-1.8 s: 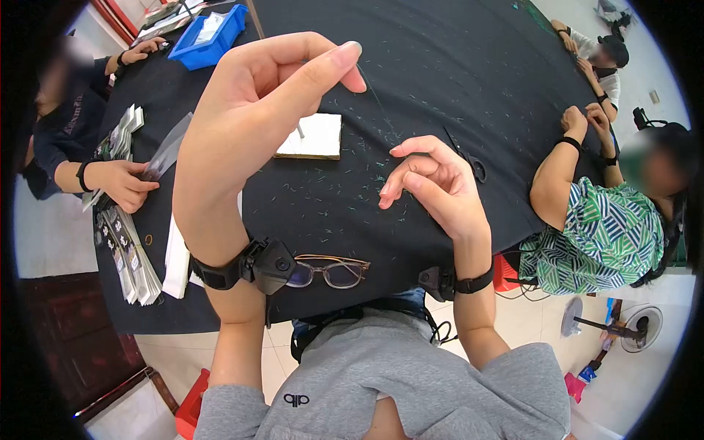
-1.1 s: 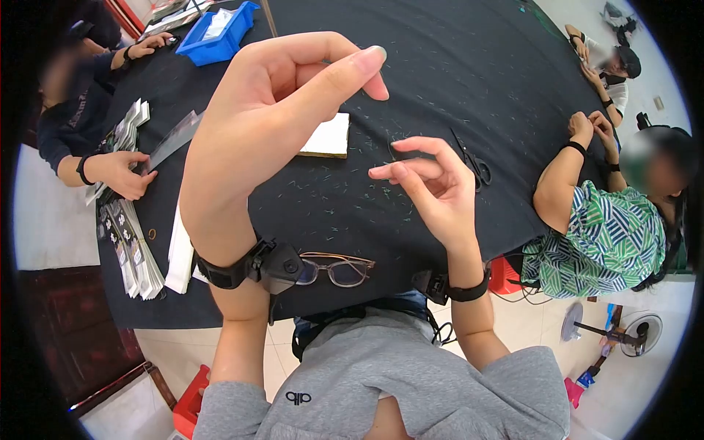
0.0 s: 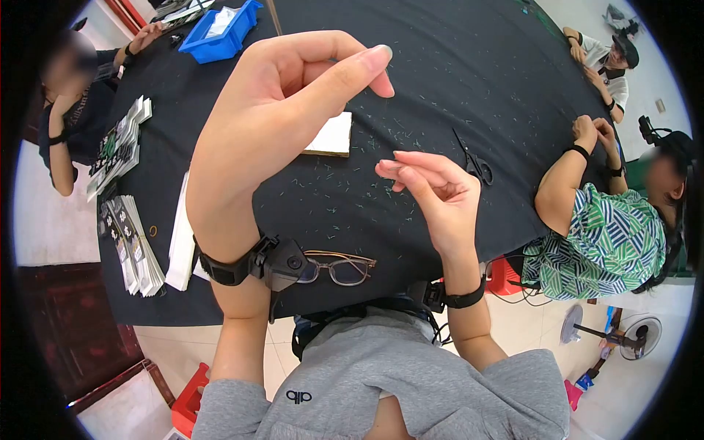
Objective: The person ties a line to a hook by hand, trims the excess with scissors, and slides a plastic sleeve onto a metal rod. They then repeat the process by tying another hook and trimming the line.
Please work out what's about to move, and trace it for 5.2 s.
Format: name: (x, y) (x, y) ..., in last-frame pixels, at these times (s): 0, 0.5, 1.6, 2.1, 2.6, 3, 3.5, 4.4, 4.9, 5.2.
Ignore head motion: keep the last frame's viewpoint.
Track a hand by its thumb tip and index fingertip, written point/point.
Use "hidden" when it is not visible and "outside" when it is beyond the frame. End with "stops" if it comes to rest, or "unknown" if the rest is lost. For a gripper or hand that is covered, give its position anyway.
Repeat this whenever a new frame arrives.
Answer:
fishing hooks with green line: (392, 161) (376, 165) (349, 172) (350, 168) (357, 159) (356, 162) (497, 105) (440, 138) (442, 141) (432, 156)
left hand: (383, 60)/(376, 93) (383, 52)/(379, 93) (401, 72)/(393, 107) (402, 69)/(394, 107) unknown
right hand: (407, 168)/(397, 152) (382, 174)/(377, 173) (360, 167)/(344, 169) (359, 164)/(342, 164) (370, 158)/(355, 157) (370, 162)/(356, 161) (502, 108)/(499, 101) (445, 154)/(457, 139) (444, 159)/(458, 141) (446, 167)/(454, 156)

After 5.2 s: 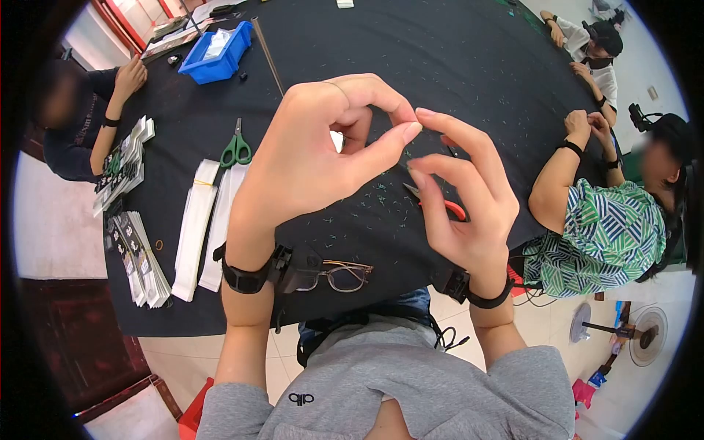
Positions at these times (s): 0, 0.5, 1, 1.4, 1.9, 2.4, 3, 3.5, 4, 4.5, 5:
fishing hooks with green line: (409, 162) (433, 169) (425, 161) (424, 169) (436, 145) (444, 131) (445, 129) (448, 132) (449, 137) (446, 144) (445, 147)
left hand: (395, 134)/(394, 128) (401, 161)/(414, 150) (391, 145)/(393, 143) (405, 168)/(407, 168) (412, 163)/(416, 163) (408, 141)/(426, 138) (405, 143)/(428, 134) (410, 147)/(434, 136) (409, 150)/(434, 139) (405, 156)/(428, 145) (408, 160)/(427, 149)
right hand: (423, 171)/(427, 160) (442, 180)/(446, 173) (436, 172)/(440, 163) (436, 179)/(447, 166) (448, 164)/(458, 141) (438, 144)/(468, 121) (432, 150)/(456, 130) (439, 144)/(462, 132) (432, 159)/(457, 140) (451, 150)/(474, 133) (446, 155)/(463, 140)

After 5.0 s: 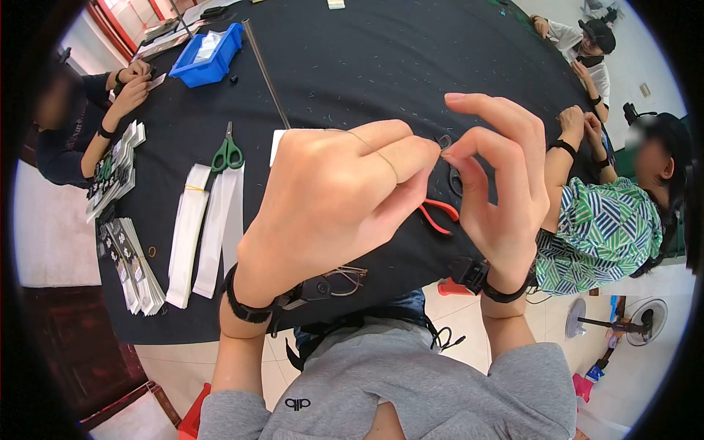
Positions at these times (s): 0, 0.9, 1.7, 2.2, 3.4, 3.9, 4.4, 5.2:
fishing hooks with green line: (443, 150) (449, 141) (430, 133) (365, 268) (371, 364) (334, 364) (321, 295) (333, 270)
red-handled pliers: (433, 210) (433, 210) (433, 210) (435, 228) (400, 417) (341, 424) (406, 221) (391, 218)
black scissors: (453, 178) (453, 178) (453, 178) (453, 178) (453, 178) (453, 178) (453, 178) (469, 172)
left hand: (406, 163)/(426, 152) (417, 155)/(437, 147) (405, 148)/(417, 146) (356, 282)/(364, 275) (366, 373)/(369, 368) (330, 369)/(334, 367) (317, 304)/(321, 298) (329, 282)/(332, 274)
right hand: (444, 158)/(461, 142) (442, 151)/(460, 138) (467, 193)/(474, 187) (427, 226)/(440, 218) (400, 372)/(412, 363) (375, 366)/(385, 361) (421, 213)/(429, 208) (472, 183)/(476, 173)

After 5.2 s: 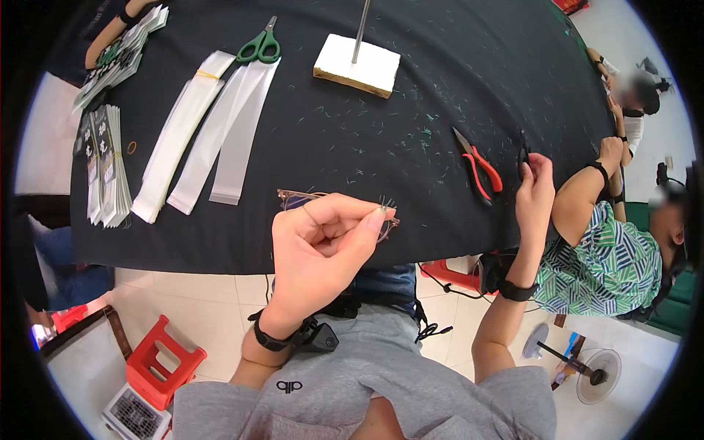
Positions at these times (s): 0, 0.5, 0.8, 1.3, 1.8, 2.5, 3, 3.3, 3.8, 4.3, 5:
fishing hooks with green line: (385, 205) (390, 195) (401, 192) (408, 200) (409, 203) (417, 198) (414, 201) (414, 193) (422, 199) (414, 186) (426, 201)
black scissors: (525, 153) (505, 196) (431, 206) (425, 205) (427, 208) (438, 201) (433, 211) (463, 200) (441, 207) (470, 209) (473, 194)
left hand: (375, 219)/(381, 210) (384, 207)/(390, 200) (393, 203)/(401, 197) (403, 213)/(408, 202) (405, 212)/(410, 205) (411, 213)/(417, 205) (406, 211)/(413, 200) (408, 206)/(410, 199) (413, 211)/(417, 203) (411, 202)/(416, 193) (412, 211)/(420, 203)
right hand: (524, 165)/(530, 158) (453, 242)/(478, 182) (401, 247)/(446, 193) (403, 235)/(445, 197) (428, 225)/(450, 205) (408, 239)/(454, 196) (413, 241)/(454, 206) (424, 235)/(469, 204) (438, 227)/(464, 206) (440, 221)/(477, 217) (440, 215)/(483, 187)

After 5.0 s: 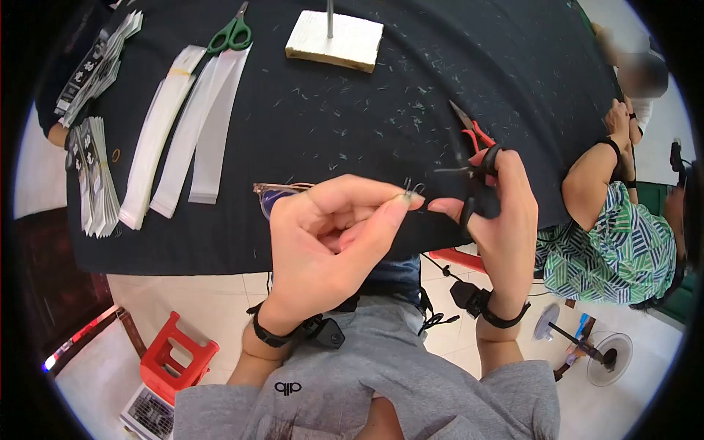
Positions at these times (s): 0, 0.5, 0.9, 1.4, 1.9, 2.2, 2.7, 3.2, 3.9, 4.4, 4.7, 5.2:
fishing hooks with green line: (410, 190) (394, 194) (394, 195) (387, 202) (409, 215) (417, 220) (431, 239) (446, 248) (429, 241) (430, 254) (435, 257) (433, 260)
black scissors: (473, 176) (503, 219) (500, 196) (511, 254) (552, 219) (518, 245) (542, 234) (557, 255) (497, 217) (506, 238) (498, 247) (496, 248)
left hand: (394, 203)/(403, 193) (383, 207)/(391, 190) (382, 204)/(391, 194) (377, 209)/(387, 199) (393, 224)/(405, 213) (396, 235)/(407, 223) (406, 248)/(420, 237) (425, 259)/(439, 243) (404, 247)/(419, 234) (409, 258)/(421, 250) (410, 260)/(421, 249) (407, 268)/(416, 261)
right hand: (435, 202)/(485, 168) (477, 231)/(531, 179) (483, 279)/(459, 228) (522, 279)/(463, 324) (455, 261)/(471, 214) (432, 249)/(450, 217) (438, 247)/(442, 207) (447, 260)/(458, 237) (491, 222)/(513, 205) (526, 238)/(558, 237) (526, 243)/(559, 239) (529, 243)/(559, 238)

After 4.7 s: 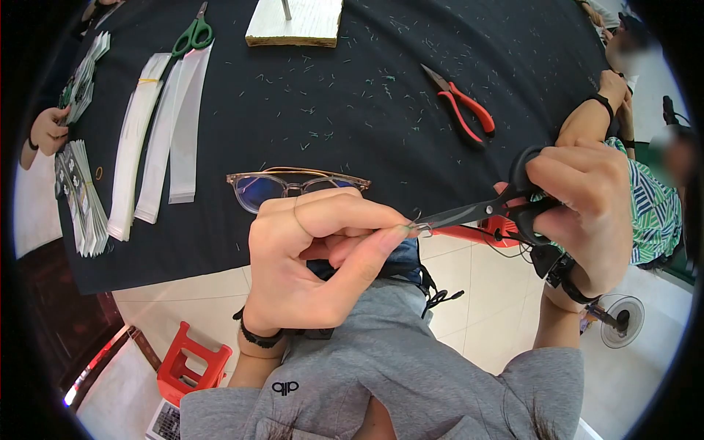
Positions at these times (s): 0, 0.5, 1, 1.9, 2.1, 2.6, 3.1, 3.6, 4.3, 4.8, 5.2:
fishing hooks with green line: (415, 224) (413, 228) (400, 212) (378, 185) (373, 181) (349, 169) (370, 169) (369, 186) (374, 179) (375, 173) (390, 187)
black scissors: (489, 209) (487, 210) (487, 212) (494, 116) (486, 117) (518, 190) (483, 171) (424, 196) (430, 195) (456, 188) (525, 144)
left hand: (388, 231)/(397, 217) (385, 240)/(393, 232) unknown
right hand: (521, 202)/(557, 192) (524, 202)/(557, 191) (524, 201)/(560, 193) (494, 152)/(527, 106) (481, 156)/(522, 107) (499, 193)/(541, 136) (448, 190)/(496, 160) (430, 208)/(460, 188) (443, 207)/(463, 196) (442, 200)/(474, 175) (411, 185)/(445, 163)

